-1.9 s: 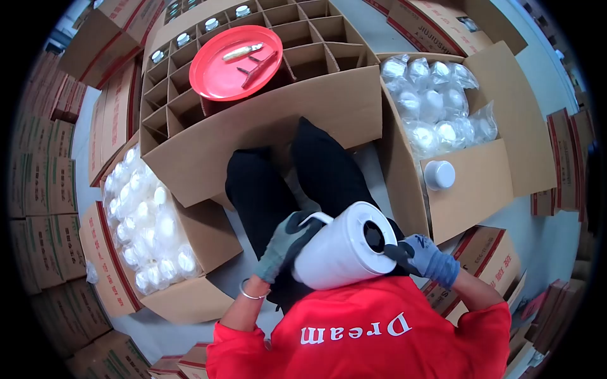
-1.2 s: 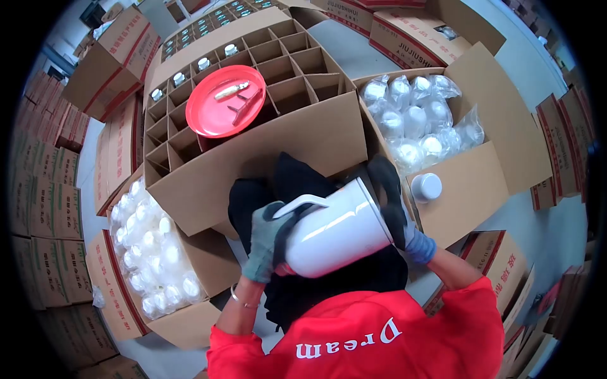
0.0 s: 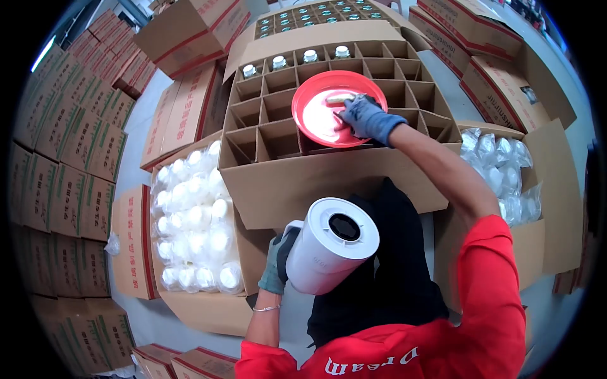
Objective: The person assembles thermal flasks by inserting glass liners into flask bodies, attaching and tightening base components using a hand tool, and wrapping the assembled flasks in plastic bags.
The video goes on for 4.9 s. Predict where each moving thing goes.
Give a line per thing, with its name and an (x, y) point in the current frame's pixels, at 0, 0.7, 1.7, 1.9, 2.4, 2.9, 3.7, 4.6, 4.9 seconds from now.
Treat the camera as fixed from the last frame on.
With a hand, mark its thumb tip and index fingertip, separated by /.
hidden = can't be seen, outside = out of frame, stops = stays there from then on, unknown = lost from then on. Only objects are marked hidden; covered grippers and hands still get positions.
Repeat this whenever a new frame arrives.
white thermal flask with handle: (328, 248) (328, 260) (320, 239) (319, 243) (329, 237) (324, 257) (367, 221) (395, 295) (395, 295)
white flask cup cap: (487, 253) (487, 253) (487, 253) (487, 253) hidden hidden (445, 261) (407, 249) (407, 249)
red two-pronged hand tool: (343, 121) (364, 239) (366, 199) (361, 214) (358, 199) (349, 124) stops
left hand: (304, 243)/(305, 229) (329, 227)/(340, 227) (278, 229)/(289, 228) (286, 225)/(296, 224) (283, 241)/(284, 233) (302, 265)/(298, 242) (376, 275)/(384, 259) (337, 291)/(352, 277) (360, 211)/(360, 182)
right hand: (352, 120)/(341, 112) (396, 263)/(369, 268) (371, 216)/(356, 197) (369, 224)/(347, 225) (351, 209)/(354, 189) (351, 120)/(349, 109) (428, 282)/(449, 256) (469, 139)/(479, 139) (481, 125)/(480, 127)

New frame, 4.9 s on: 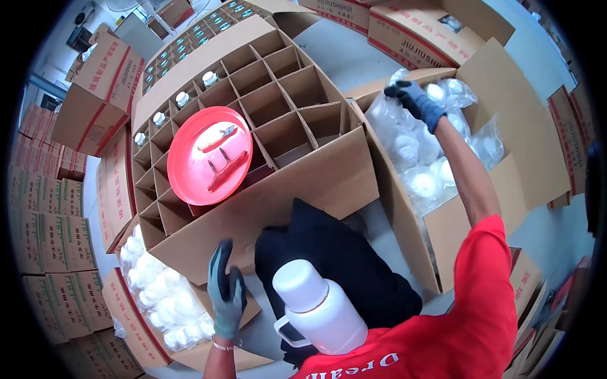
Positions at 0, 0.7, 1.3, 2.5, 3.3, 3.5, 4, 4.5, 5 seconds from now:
white thermal flask with handle: (326, 316) (326, 316) (326, 316) (474, 185) (454, 93) (459, 94) stops
clear plastic bag: (389, 106) (278, 131) (296, 230) (476, 163) (455, 88) (461, 90) stops
left hand: (241, 273)/(229, 246) (324, 169)/(311, 145) (265, 276)/(257, 265) (383, 326)/(397, 301) (338, 246)/(339, 226) (337, 247)/(337, 228) (338, 248)/(338, 231) (340, 251)/(341, 235) (343, 250)/(346, 232)
right hand: (386, 90)/(386, 92) (235, 38)/(230, 58) (329, 205)/(327, 176) (500, 167)/(500, 171) (439, 99)/(443, 89) (409, 93)/(410, 76) (458, 118)/(458, 128) (460, 124)/(458, 125) (462, 128)/(459, 132)

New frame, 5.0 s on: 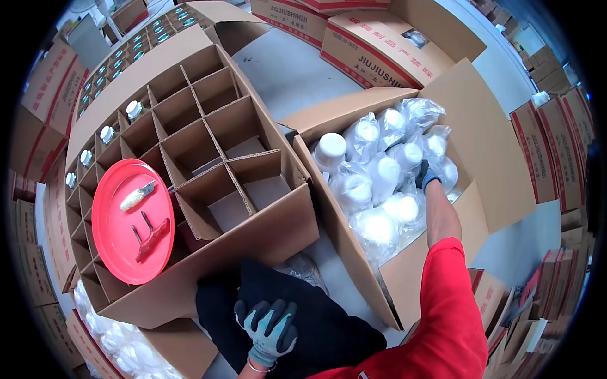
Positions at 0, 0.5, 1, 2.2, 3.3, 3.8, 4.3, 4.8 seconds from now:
white thermal flask with handle: (328, 157) (329, 156) (371, 140) (358, 349) outside outside stops
white flask cup cap: (332, 147) (331, 145) (454, 175) (426, 283) (418, 277) stops
round white flask base with black center: hidden hidden (296, 121) hidden outside outside outside (209, 374)
left hand: (292, 326)/(293, 309) (289, 327)/(287, 309) (315, 345)/(297, 316) (367, 358)/(359, 337) outside outside outside outside
right hand: (420, 154)/(416, 156) (328, 155)/(332, 124) (440, 210)/(475, 150) (409, 300)/(451, 272) outside outside/(282, 366) outside (224, 375)/(202, 344)

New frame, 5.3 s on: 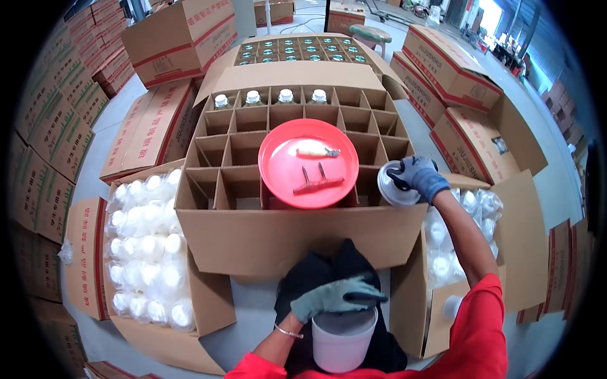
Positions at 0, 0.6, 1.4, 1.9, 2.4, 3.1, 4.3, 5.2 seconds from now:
white thermal flask with handle: (342, 337) (344, 302) (365, 350) (353, 359) (304, 360) (325, 349) (360, 352) (363, 357)
round white flask base with black center: (399, 183) (400, 184) (402, 185) (402, 185) (402, 185) (402, 185) (402, 185) (374, 240)
silver glass liner with white stopper: (319, 98) (321, 101) (358, 247) (295, 335) (318, 344) (336, 316) hidden (362, 344)
left hand: (366, 310)/(387, 294) (354, 281)/(375, 268) (349, 282)/(309, 218) (287, 346)/(272, 309) (277, 350)/(272, 328) (294, 343)/(284, 320) (361, 331)/(353, 318) (396, 297)/(418, 267)
right hand: (390, 174)/(405, 168) (317, 101)/(323, 90) (416, 250)/(404, 229) (380, 368)/(386, 341) outside/(335, 346) (359, 370)/(368, 305) (412, 254)/(418, 238) (396, 257)/(378, 241)

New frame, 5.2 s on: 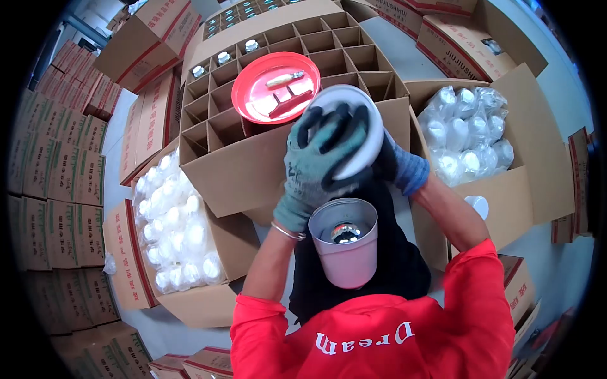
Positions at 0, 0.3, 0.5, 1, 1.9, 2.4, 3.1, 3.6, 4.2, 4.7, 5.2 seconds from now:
red two-pronged hand tool: (289, 103) (289, 103) (289, 103) (289, 103) (289, 103) (289, 103) (289, 103) (289, 103) (274, 113) (313, 209) (334, 139)
white thermal flask with handle: (345, 246) (345, 246) (345, 246) (345, 246) (339, 257) (367, 274) (385, 223) (305, 203) (273, 212) (282, 225) (277, 213)
round white flask base with black center: (345, 131) (308, 145) (326, 157) (339, 156) (343, 235) (402, 257) (369, 215) (342, 182) (293, 191) (315, 209) (295, 187)
left hand: (361, 169)/(362, 125) (328, 171)/(305, 134) (301, 152)/(321, 132) (345, 203)/(350, 160) (316, 238)/(325, 217) (343, 256)/(348, 246) (373, 238)/(383, 229) (251, 209)/(257, 199) (258, 212)/(261, 201) (265, 211)/(268, 202) (249, 213)/(248, 204)
right hand: (355, 132)/(334, 122) (338, 160)/(329, 124) (347, 174)/(323, 151) (346, 153)/(329, 153) (338, 223)/(323, 208) (398, 263)/(394, 226) (401, 213)/(397, 188) (323, 147)/(314, 137) (272, 128)/(261, 119) (314, 211)/(290, 194) (328, 168)/(306, 146)

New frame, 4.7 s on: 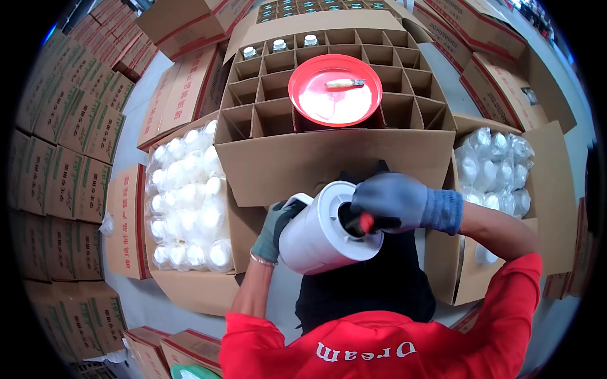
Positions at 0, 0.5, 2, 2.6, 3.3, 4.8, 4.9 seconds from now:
red two-pronged hand tool: (364, 223) (404, 160) (349, 104) stops
white thermal flask with handle: (324, 232) (323, 219) (320, 222) (398, 225) (415, 265) (405, 282) (405, 282)
white flask cup cap: (486, 253) (486, 253) (486, 253) (443, 241) (415, 223) (413, 236) (413, 236)
round white flask base with black center: (351, 221) (338, 195) hidden hidden hidden hidden hidden
clear plastic bag: (478, 141) (478, 141) (478, 141) (478, 141) (478, 141) (430, 118) (422, 145)
left hand: (305, 213)/(309, 204) (288, 211)/(288, 201) (316, 263)/(312, 246) (377, 257)/(383, 240) (341, 280)/(354, 263) (427, 99)/(432, 104) (404, 115)/(409, 117)
right hand: (368, 226)/(350, 204) (400, 188)/(383, 161) (478, 212)/(492, 188) (443, 239)/(430, 217) (429, 208)/(417, 199) (427, 112)/(430, 69) (433, 136)/(430, 99)

